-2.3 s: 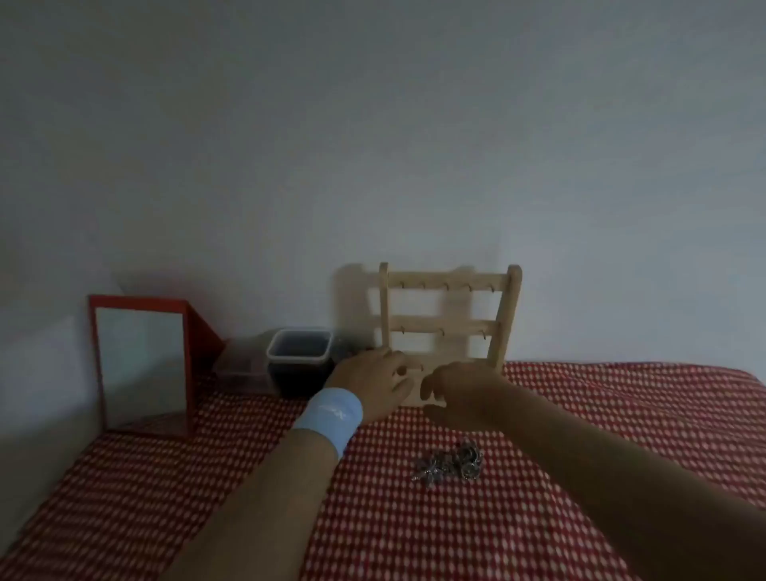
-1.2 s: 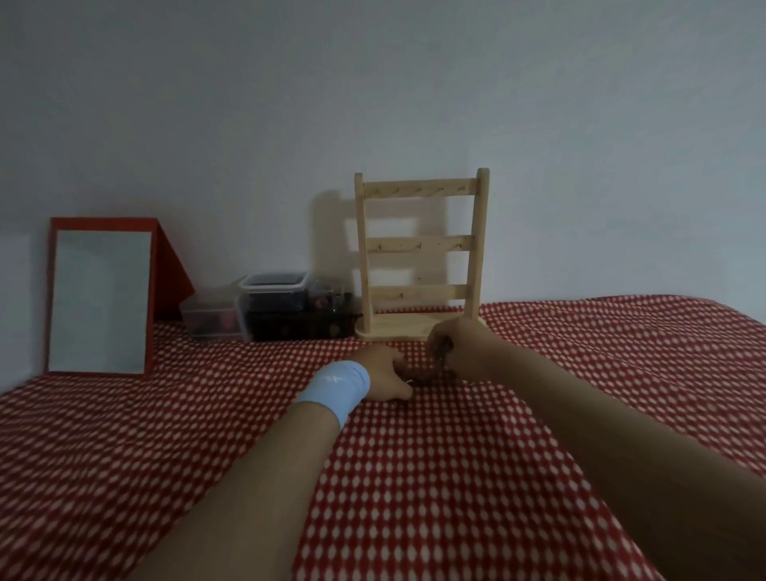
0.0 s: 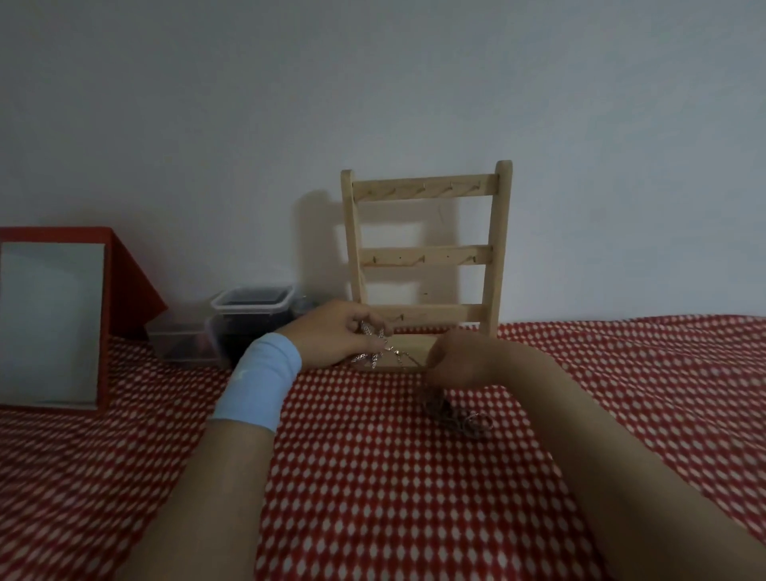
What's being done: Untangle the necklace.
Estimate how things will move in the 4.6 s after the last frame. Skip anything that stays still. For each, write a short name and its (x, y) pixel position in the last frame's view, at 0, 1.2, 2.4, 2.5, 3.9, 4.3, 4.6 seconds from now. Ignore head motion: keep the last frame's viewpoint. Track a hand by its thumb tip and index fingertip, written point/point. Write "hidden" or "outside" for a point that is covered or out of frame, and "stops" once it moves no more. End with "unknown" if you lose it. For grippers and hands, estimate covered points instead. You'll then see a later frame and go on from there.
tangled metal chain necklaces: (433, 395) (425, 401) (422, 404) (417, 404) (422, 377) (412, 395) (393, 404)
left hand: (388, 344)/(397, 334) (410, 366)/(410, 382) (371, 354)/(375, 351) (403, 360)/(411, 353) (387, 323)/(396, 337) (383, 357)/(379, 366) (369, 370)/(379, 365)
right hand: (423, 373)/(422, 380) (416, 378)/(405, 362) (403, 369)/(392, 357) (401, 363)/(397, 353) (411, 352)/(412, 350) (421, 355)/(413, 351) (399, 395)/(386, 388)

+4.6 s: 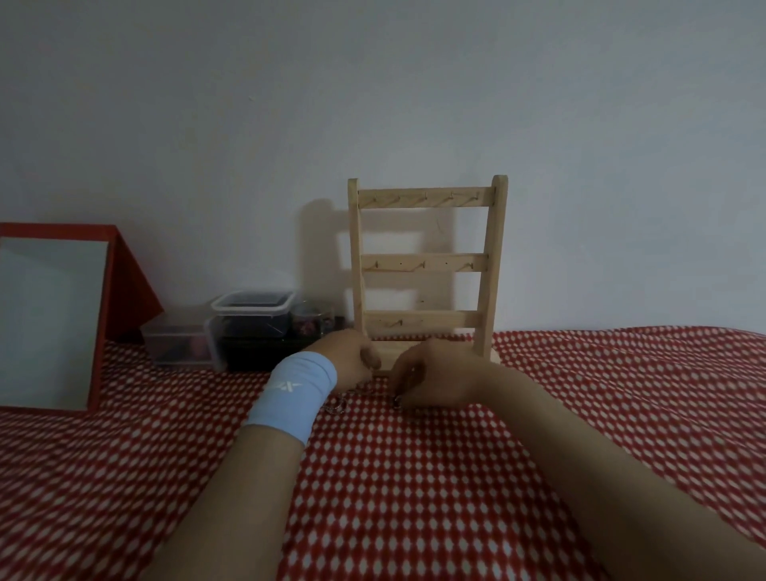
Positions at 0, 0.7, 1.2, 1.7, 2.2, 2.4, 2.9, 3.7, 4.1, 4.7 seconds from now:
tangled metal chain necklaces: (395, 401) (397, 368) (384, 371) (395, 372) (407, 372) (405, 372) (395, 375) (394, 372) (397, 372) (405, 376)
left hand: (368, 372)/(378, 368) (406, 339)/(411, 341) (393, 329)/(399, 329) (402, 329)/(405, 337) (412, 328)/(416, 331) (404, 334)/(410, 336) (405, 317)/(402, 334) (394, 316)/(401, 333) (392, 314)/(402, 317) (405, 335)/(406, 329)
right hand: (398, 395)/(385, 389) (417, 314)/(412, 327) (424, 337)/(410, 333) (421, 330)/(409, 337) (419, 313)/(404, 310) (413, 319)/(404, 305) (404, 331)/(401, 345) (411, 331)/(399, 349) (395, 333)/(407, 331) (408, 315)/(400, 349)

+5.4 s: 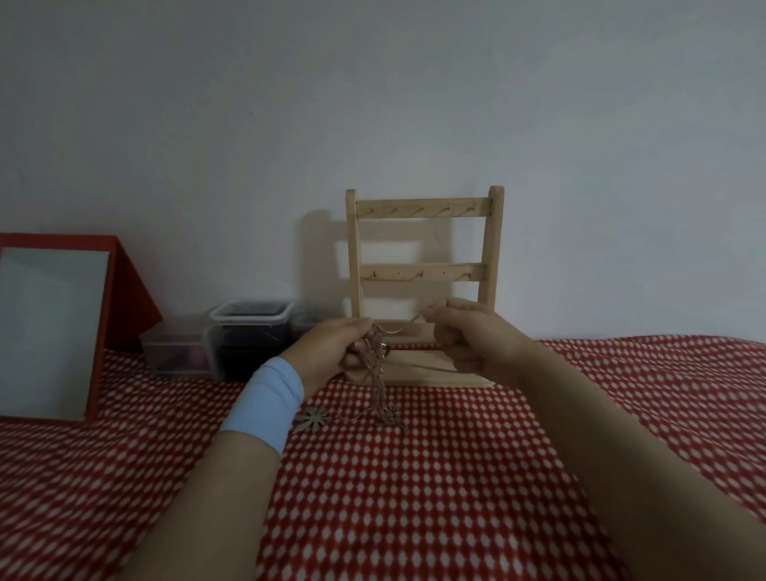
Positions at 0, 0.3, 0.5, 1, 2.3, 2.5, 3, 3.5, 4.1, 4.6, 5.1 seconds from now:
tangled metal chain necklaces: (378, 381) (383, 377) (397, 383) (407, 384) (405, 384) (406, 387) (406, 389) (408, 389) (407, 391) (407, 391) (406, 400)
left hand: (373, 319)/(379, 339) (379, 307)/(378, 333) (391, 313)/(400, 334) (400, 323)/(407, 346) (412, 345)/(410, 330) (398, 341)/(408, 340) (385, 315)/(391, 329) (401, 326)/(409, 331) (391, 311)/(393, 331) (381, 334)/(387, 343) (395, 355)/(398, 362)
right hand: (426, 314)/(433, 326) (416, 341)/(412, 345) (395, 322)/(403, 337) (413, 338)/(417, 347) (417, 313)/(408, 332) (417, 310)/(410, 324) (412, 314)/(415, 340) (413, 308)/(412, 333) (410, 321)/(402, 333) (410, 314)/(406, 334) (412, 307)/(414, 334)

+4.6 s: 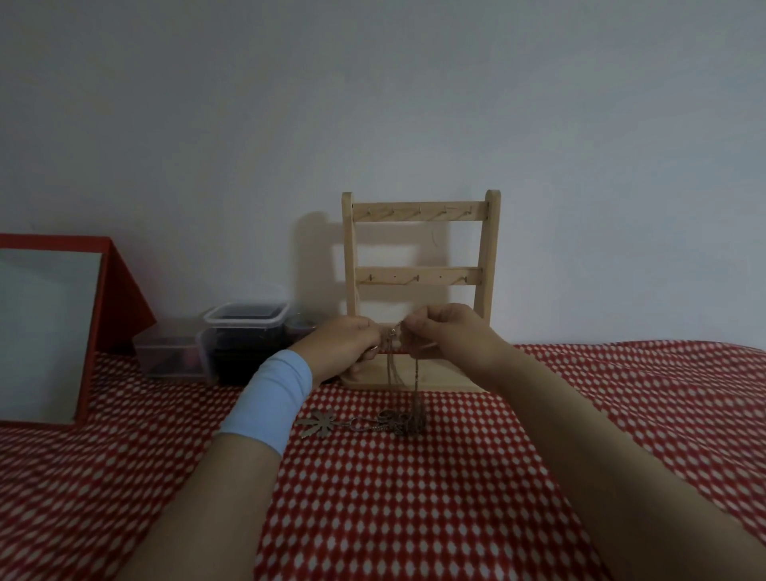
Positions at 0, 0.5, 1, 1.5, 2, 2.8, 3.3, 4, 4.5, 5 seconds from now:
tangled metal chain necklaces: (402, 395) (402, 404) (398, 410) (403, 410) (399, 406) (406, 403) (406, 401) (401, 399) (405, 402) (407, 404)
left hand: (377, 338)/(382, 347) (391, 359)/(394, 367) (370, 347)/(387, 337) (364, 349)/(380, 353) (372, 347)/(384, 348) (385, 335)/(390, 350) (394, 338)/(395, 343) (392, 328)/(398, 338) (404, 339)/(400, 335) (395, 346)/(405, 352)
right hand: (406, 318)/(401, 338) (408, 311)/(410, 338) (432, 384)/(425, 373) (380, 349)/(385, 367) (392, 337)/(386, 347) (398, 324)/(402, 344) (396, 324)/(408, 356) (392, 337)/(395, 353) (395, 331)/(391, 357) (403, 335)/(405, 356)

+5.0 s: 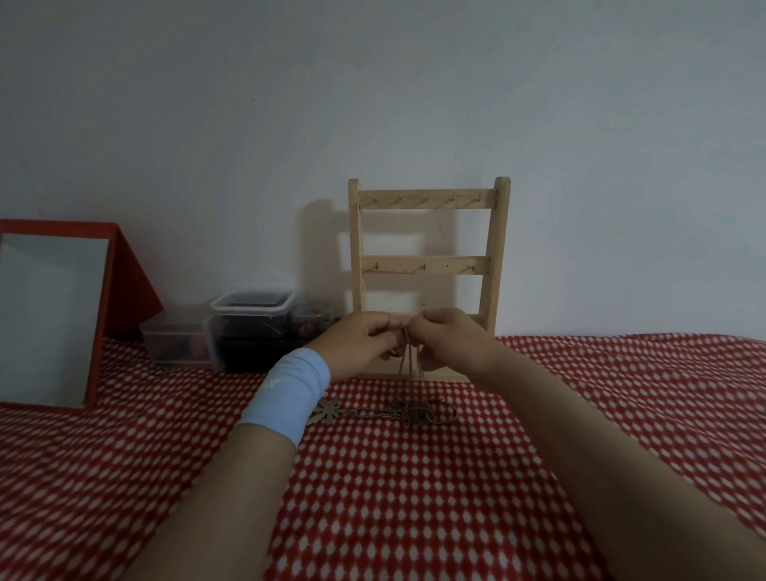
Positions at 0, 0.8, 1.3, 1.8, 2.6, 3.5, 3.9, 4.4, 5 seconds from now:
left hand: (401, 334)/(411, 341) (403, 343)/(405, 347) (401, 331)/(398, 338) (400, 333)/(402, 341) (394, 322)/(398, 323) (397, 339)/(399, 347) (396, 328)/(399, 345) (390, 340)/(386, 362) (398, 332)/(394, 354)
right hand: (408, 324)/(410, 344) (401, 358)/(406, 369) (409, 340)/(409, 363) (404, 334)/(403, 334) (409, 312)/(409, 327) (407, 329)/(405, 345) (402, 310)/(412, 337) (416, 352)/(412, 349) (402, 346)/(406, 347)

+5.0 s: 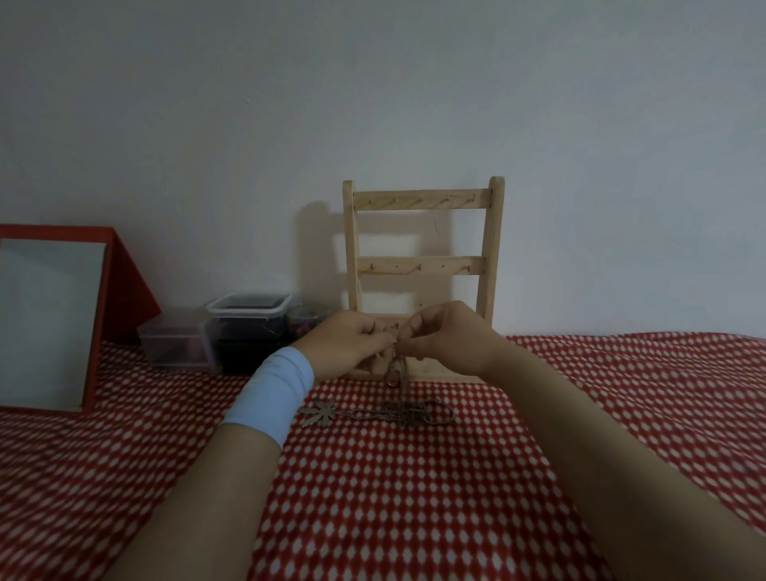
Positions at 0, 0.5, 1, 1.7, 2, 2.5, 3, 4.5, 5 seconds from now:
left hand: (393, 333)/(390, 355) (403, 342)/(404, 325) (396, 381)/(390, 393) (397, 326)/(412, 334) (407, 330)/(420, 341) (402, 318)/(414, 330) (410, 313)/(410, 314) (416, 338)/(408, 333) (383, 333)/(391, 347)
right hand: (397, 347)/(401, 348) (404, 325)/(427, 309) (416, 364)/(407, 358) (405, 343)/(397, 340) (417, 328)/(418, 343) (411, 313)/(421, 340) (413, 307)/(416, 327) (409, 320)/(411, 317) (431, 346)/(414, 358)

